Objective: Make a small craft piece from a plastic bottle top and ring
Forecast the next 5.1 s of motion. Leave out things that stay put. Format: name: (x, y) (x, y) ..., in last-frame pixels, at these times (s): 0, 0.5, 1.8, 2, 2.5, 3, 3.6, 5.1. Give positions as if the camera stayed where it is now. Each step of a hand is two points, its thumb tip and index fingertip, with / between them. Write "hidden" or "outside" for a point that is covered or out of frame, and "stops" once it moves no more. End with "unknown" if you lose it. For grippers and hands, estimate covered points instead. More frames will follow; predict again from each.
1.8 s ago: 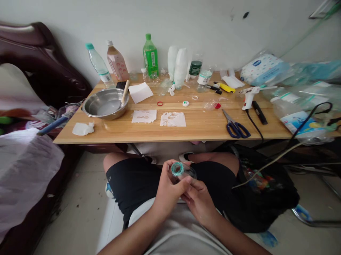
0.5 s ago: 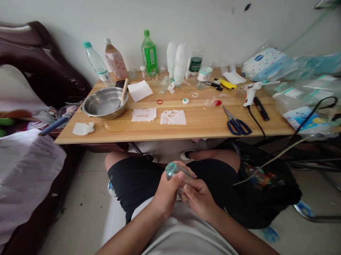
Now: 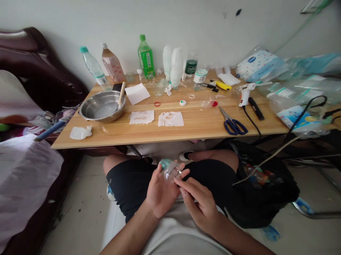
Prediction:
clear plastic bottle top with teal ring: (170, 169) (169, 167) (179, 178) (179, 177) (190, 175) (183, 179) (184, 177) (187, 177)
left hand: (161, 162)/(176, 162) (157, 163)/(178, 162) (181, 180)/(187, 173) (178, 179)/(188, 170) (191, 199)/(182, 168) (179, 174)/(180, 167) (181, 173)/(184, 169) (182, 170)/(189, 168)
right hand: (183, 192)/(174, 182) (192, 186)/(187, 179) (187, 177)/(185, 180) (187, 175)/(186, 174) (192, 169)/(194, 177) (189, 175)/(189, 174) (190, 175)/(189, 175) (193, 173)/(191, 173)

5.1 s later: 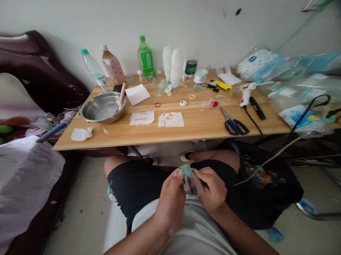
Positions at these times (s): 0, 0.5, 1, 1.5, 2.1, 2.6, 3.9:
clear plastic bottle top with teal ring: (188, 178) (175, 174) (185, 181) (187, 182) (186, 182) (186, 183) (183, 190)
left hand: (182, 171)/(189, 169) (186, 178)/(180, 165) (194, 185)/(196, 172) (204, 183)/(200, 175) (202, 179)/(198, 179) (203, 184)/(201, 181) (200, 186)/(196, 183)
right hand: (193, 174)/(192, 174) (189, 181)/(193, 186) (185, 188)/(180, 186) (186, 189)/(184, 198) (185, 185)/(184, 208) (185, 191)/(182, 196) (179, 189)/(186, 209)

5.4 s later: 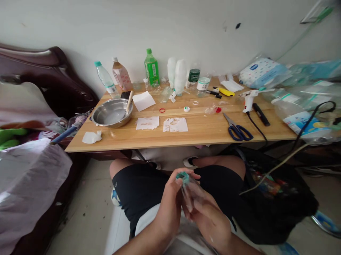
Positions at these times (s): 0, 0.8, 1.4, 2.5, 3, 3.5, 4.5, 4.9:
clear plastic bottle top with teal ring: (188, 183) (189, 183) (191, 183) (191, 179) (190, 179) (190, 180) (187, 181) (187, 175)
left hand: (181, 178)/(192, 174) (183, 180)/(192, 173) (180, 177)/(192, 170) (185, 177)/(179, 171) (184, 177)/(185, 176) (181, 177)/(185, 179) (179, 171)/(180, 175) (176, 169)/(182, 164)
right hand: (196, 198)/(186, 200) (187, 200)/(181, 182) (189, 196)/(180, 181) (192, 189)/(184, 195) (189, 191)/(181, 180) (189, 191)/(181, 178) (188, 190)/(179, 188) (196, 178)/(184, 179)

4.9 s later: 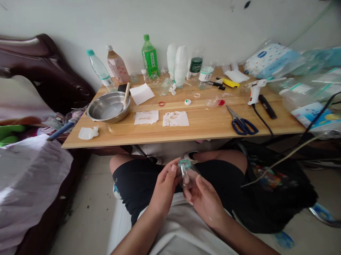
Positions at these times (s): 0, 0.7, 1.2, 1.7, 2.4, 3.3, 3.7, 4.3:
clear plastic bottle top with teal ring: (188, 172) (178, 177) (178, 181) (179, 184) (180, 187) (179, 175) (177, 176) (176, 179)
left hand: (176, 165)/(182, 160) (189, 185)/(182, 164) (189, 188)/(185, 179) (189, 192)/(186, 182) (190, 195)/(184, 181) (191, 183)/(176, 166) (187, 180)/(172, 167) (184, 183)/(174, 168)
right hand: (197, 175)/(185, 176) (203, 183)/(197, 175) (200, 182)/(188, 177) (200, 184)/(188, 181) (198, 191)/(188, 182) (192, 177)/(189, 173) (192, 176)/(188, 173) (191, 178)/(187, 181)

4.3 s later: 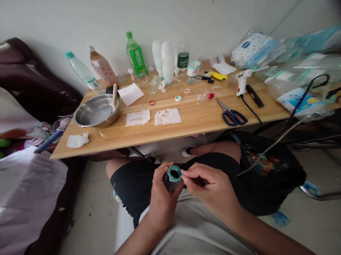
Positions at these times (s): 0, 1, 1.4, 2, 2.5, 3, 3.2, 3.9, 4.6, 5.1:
clear plastic bottle top with teal ring: (172, 178) (176, 179) (174, 178) (181, 182) (183, 185) (182, 184) (176, 178) (173, 177) (174, 180) (174, 180)
left hand: (180, 181)/(169, 167) (187, 186)/(173, 171) (183, 182)/(168, 169) (185, 187)/(178, 174) (188, 192)/(182, 176) (192, 193)/(179, 177) (181, 187)/(178, 173) (169, 183)/(175, 164) (180, 192)/(175, 165) (182, 189)/(177, 167)
right hand: (185, 175)/(181, 179) (188, 178)/(187, 180) (186, 178)/(178, 172) (196, 182)/(195, 191) (200, 188)/(201, 190) (208, 162)/(207, 164) (207, 161)/(203, 161) (192, 165)/(186, 162) (185, 176)/(182, 174) (187, 177)/(181, 178)

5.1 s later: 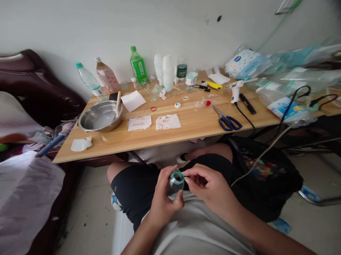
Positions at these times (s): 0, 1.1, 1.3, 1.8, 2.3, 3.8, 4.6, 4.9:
clear plastic bottle top with teal ring: (176, 181) (179, 182) (180, 183) (180, 179) (175, 180) (194, 208) (199, 213) (197, 209)
left hand: (183, 191)/(178, 169) (185, 191)/(183, 172) (186, 191)/(183, 173) (185, 192)/(184, 170) (178, 194)/(174, 170) (203, 223)/(204, 205) (209, 229)/(208, 214) (207, 226)/(207, 209)
right hand: (188, 178)/(183, 179) (191, 178)/(191, 185) (194, 180)/(197, 187) (205, 165)/(201, 168) (193, 177)/(194, 182) (208, 203)/(202, 211) (211, 206)/(206, 213) (209, 206)/(199, 203)

